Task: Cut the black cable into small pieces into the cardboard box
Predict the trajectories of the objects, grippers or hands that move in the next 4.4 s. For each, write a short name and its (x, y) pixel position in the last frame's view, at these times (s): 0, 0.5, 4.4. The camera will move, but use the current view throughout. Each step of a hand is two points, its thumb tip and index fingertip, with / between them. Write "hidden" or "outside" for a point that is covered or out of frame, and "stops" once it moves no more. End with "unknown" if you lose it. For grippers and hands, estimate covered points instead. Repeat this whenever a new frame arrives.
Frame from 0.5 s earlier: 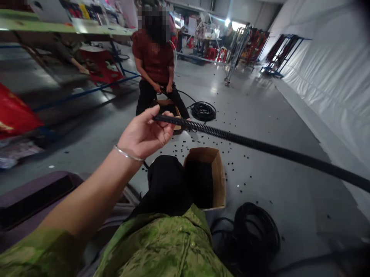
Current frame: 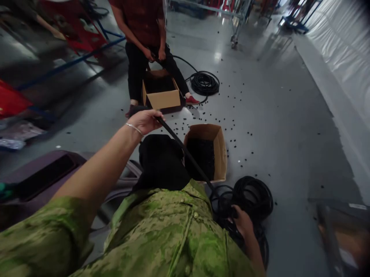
black corrugated cable: (185, 150) (171, 159) hidden
left hand: (162, 114)/(161, 111) (154, 110)/(155, 112) unknown
right hand: (232, 216)/(231, 207) (232, 222)/(230, 215) unknown

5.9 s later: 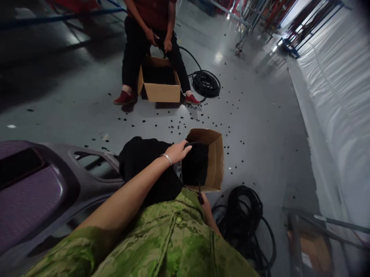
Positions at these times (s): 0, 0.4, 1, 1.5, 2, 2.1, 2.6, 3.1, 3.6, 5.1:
black corrugated cable: (195, 143) (201, 153) (203, 161) (201, 162) (201, 163) (201, 163) (201, 163) (201, 166) (198, 171) (197, 169)
black-handled scissors: (201, 195) (206, 190) (203, 179) (203, 180) (204, 178) (203, 178) (203, 178) (202, 181) (197, 183) (198, 183)
left hand: (191, 148)/(189, 147) (193, 154)/(198, 151) (201, 162)/(203, 160) (200, 163)/(200, 165) (201, 164)/(202, 166) (201, 163)/(202, 165) (202, 164)/(203, 166) (201, 164)/(202, 165) (199, 167)/(199, 170) (197, 169)/(199, 171)
right hand: (195, 198)/(197, 193) (201, 183)/(201, 176) (198, 174)/(199, 169) (197, 177)/(197, 171) (198, 174)/(198, 169) (198, 174)/(198, 168) (198, 175)/(199, 168) (198, 176)/(199, 169) (194, 179)/(194, 174) (195, 181)/(194, 180)

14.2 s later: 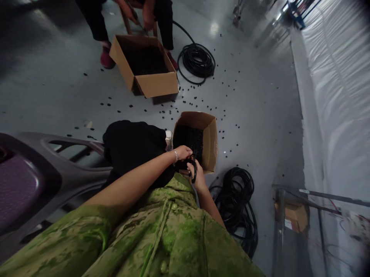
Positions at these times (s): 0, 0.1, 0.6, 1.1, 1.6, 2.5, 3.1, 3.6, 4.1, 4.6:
left hand: (195, 154)/(192, 158) (194, 153)/(193, 158) (195, 153)/(192, 157) (192, 153)/(191, 156) (188, 156)/(188, 159) (187, 154)/(187, 155) (187, 157)/(188, 160) (184, 155)/(185, 156) (188, 152)/(189, 152) (189, 153)/(191, 153)
right hand: (187, 163)/(188, 158) (188, 163)/(188, 157) (189, 162)/(188, 159) (187, 164)/(187, 162) (185, 167)/(183, 167) (184, 166)/(183, 166) (186, 164)/(183, 167) (184, 165)/(182, 167) (188, 166)/(186, 165) (187, 164)/(187, 162)

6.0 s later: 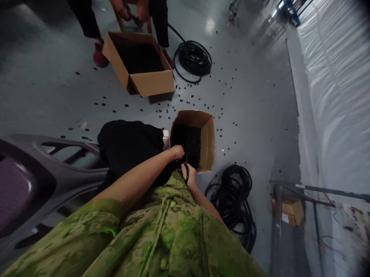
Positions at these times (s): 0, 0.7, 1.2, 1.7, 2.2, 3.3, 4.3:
left hand: (188, 156)/(185, 160) (185, 153)/(187, 157) (186, 153)/(187, 158) (186, 155)/(186, 158) (186, 152)/(186, 154) (183, 151)/(185, 152) (188, 151)/(190, 152)
right hand: (182, 165)/(180, 167) (185, 160)/(183, 161) (184, 160)/(184, 160) (184, 163)/(183, 164) (184, 162)/(182, 163) (184, 161)/(183, 163) (186, 161)/(185, 159)

